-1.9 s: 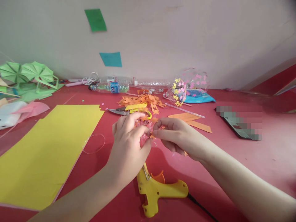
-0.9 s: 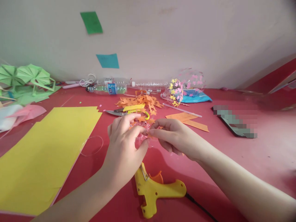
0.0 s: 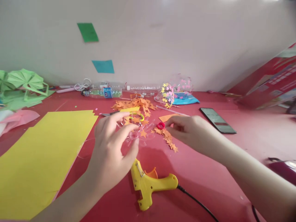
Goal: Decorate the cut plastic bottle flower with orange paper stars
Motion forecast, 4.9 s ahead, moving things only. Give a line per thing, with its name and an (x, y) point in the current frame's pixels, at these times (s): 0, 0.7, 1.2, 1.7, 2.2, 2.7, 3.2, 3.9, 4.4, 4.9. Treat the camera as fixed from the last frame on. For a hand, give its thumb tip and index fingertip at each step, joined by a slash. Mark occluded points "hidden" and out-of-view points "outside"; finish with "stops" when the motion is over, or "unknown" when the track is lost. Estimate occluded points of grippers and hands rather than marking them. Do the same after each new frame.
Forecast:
yellow hot glue gun: (149, 184) (149, 184) (149, 184) (149, 184) (149, 184) (149, 184) (147, 184) (178, 176) (176, 173) (176, 173)
orange paper star: hidden hidden hidden hidden hidden (156, 169) (126, 137) (133, 140) stops
left hand: (133, 135)/(137, 128) (132, 154)/(142, 154) (139, 157)/(146, 160) (156, 167)/(157, 172) (156, 164)/(155, 170) (158, 170)/(154, 179) (125, 141)/(126, 150) (132, 143)/(130, 154) (134, 144)/(132, 154) (134, 145)/(134, 154)
right hand: (170, 129)/(170, 133) (170, 138)/(171, 140) (168, 136)/(167, 139) (164, 163)/(151, 157) (164, 172)/(147, 160) (158, 165)/(163, 172) (161, 190)/(150, 183) (165, 190)/(169, 181) (165, 182)/(173, 182) (164, 180)/(173, 182)

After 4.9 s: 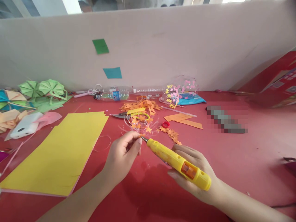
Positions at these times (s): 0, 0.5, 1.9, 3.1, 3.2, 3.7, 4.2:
yellow hot glue gun: (177, 162) (176, 162) (154, 172) (157, 171) stops
orange paper star: (141, 136) (141, 136) (146, 141) (163, 138) (157, 139) (155, 144) (154, 145)
left hand: (141, 139)/(140, 147) (140, 139)/(140, 147) (146, 143)/(148, 151) (146, 146)/(148, 144) (149, 149)/(151, 144) (153, 152)/(150, 141) (154, 152)/(151, 143)
right hand: (166, 168)/(175, 171) (166, 168)/(176, 172) (164, 173)/(154, 164) (167, 138)/(169, 143) (162, 138)/(164, 142) (158, 144)/(158, 146) (160, 147)/(160, 152)

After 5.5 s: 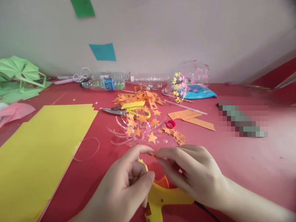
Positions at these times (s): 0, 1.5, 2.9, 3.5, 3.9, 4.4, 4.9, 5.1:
orange paper star: (153, 154) (146, 149) stops
orange paper star: hidden hidden hidden hidden hidden (151, 161) (157, 166) (161, 169)
left hand: (156, 167)/(149, 148) (135, 156)/(137, 149) (156, 181)/(155, 191) (167, 183)/(167, 197) (165, 178)/(164, 194) (148, 163)/(149, 179) (151, 164)/(149, 180) (155, 174)/(154, 176)
right hand: (162, 159)/(159, 160) (179, 153)/(167, 150) (183, 161)/(173, 154) (184, 206)/(172, 190) (175, 194)/(164, 181) (156, 163)/(152, 158) (158, 159)/(153, 162) (160, 167)/(160, 170)

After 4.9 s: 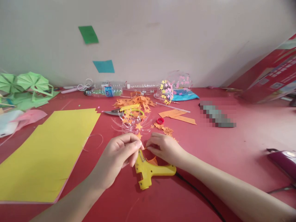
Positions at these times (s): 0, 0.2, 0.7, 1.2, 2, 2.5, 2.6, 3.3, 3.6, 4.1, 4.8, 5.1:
yellow hot glue gun: (150, 170) (150, 170) (150, 170) (150, 170) (147, 176) (168, 160) (169, 160) (169, 158) (169, 158) (169, 159) (168, 159) (155, 170)
orange paper star: (149, 150) (150, 150) (151, 153) (149, 149) (124, 127) (130, 131) (131, 131) (131, 132) (131, 132) (131, 132) (130, 132) (123, 130)
left hand: (141, 141)/(141, 152) (145, 150)/(145, 152) (147, 155)/(144, 161) (148, 150)/(144, 163) (121, 131)/(120, 140) (128, 134)/(127, 145) (129, 135)/(128, 146) (129, 135)/(128, 146) (129, 135)/(128, 147) (129, 135)/(128, 146) (128, 136)/(128, 145) (120, 133)/(122, 142)
right hand: (150, 148)/(147, 150) (150, 148)/(150, 152) (151, 153)/(153, 157) (155, 150)/(152, 155) (160, 179)/(150, 173) (160, 167)/(166, 168) (159, 166)/(167, 169) (160, 163)/(170, 169) (160, 161)/(171, 168) (160, 162)/(172, 169) (161, 160)/(171, 168) (156, 173)/(157, 174)

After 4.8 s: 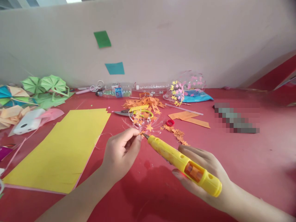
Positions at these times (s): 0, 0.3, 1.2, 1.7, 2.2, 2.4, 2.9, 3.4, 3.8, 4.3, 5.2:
yellow hot glue gun: (182, 163) (166, 173) (161, 170) stops
orange paper star: (142, 133) (135, 130) (164, 159) (165, 140) (162, 143) (164, 145) (163, 146) (161, 146) (159, 143) (159, 140) (146, 139)
left hand: (139, 136)/(139, 146) (132, 133)/(134, 142) (161, 161)/(159, 171) (158, 157)/(158, 141) (159, 160)/(158, 140) (158, 159)/(158, 146) (158, 159)/(161, 148) (158, 159)/(161, 148) (160, 155)/(159, 148) (158, 153)/(157, 145) (142, 140)/(145, 139)
right hand: (173, 164)/(185, 173) (167, 176)/(168, 177) (175, 164)/(167, 166) (169, 141)/(170, 145) (166, 145)/(167, 149) (171, 151)/(167, 153) (172, 154)/(167, 154) (169, 149)/(165, 149) (170, 151)/(163, 151) (168, 152)/(160, 147) (184, 138)/(174, 136)

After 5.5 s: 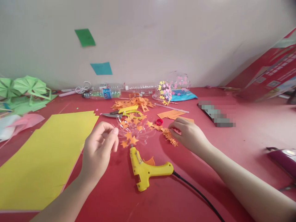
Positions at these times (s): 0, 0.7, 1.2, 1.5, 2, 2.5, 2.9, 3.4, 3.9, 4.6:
yellow hot glue gun: (148, 170) (148, 170) (148, 170) (148, 170) (148, 170) (145, 169) (146, 184) (171, 168) stops
orange paper star: hidden hidden hidden hidden hidden (121, 135) (118, 130) (129, 134) stops
left hand: (116, 129)/(116, 138) (113, 126)/(112, 142) (101, 123)/(99, 122) (107, 130)/(109, 137) (155, 159)/(151, 182) (119, 138)/(121, 143) (115, 132)/(116, 136) (126, 138)/(127, 143) (126, 140)/(128, 145) (126, 140)/(129, 145)
right hand: (171, 128)/(170, 131) (164, 129)/(165, 134) (166, 128)/(166, 130) (167, 127)/(166, 131) (163, 164)/(157, 167) (156, 176)/(154, 172) (163, 182)/(153, 178) (158, 177)/(165, 172) (158, 174)/(170, 176) (157, 169)/(171, 176)

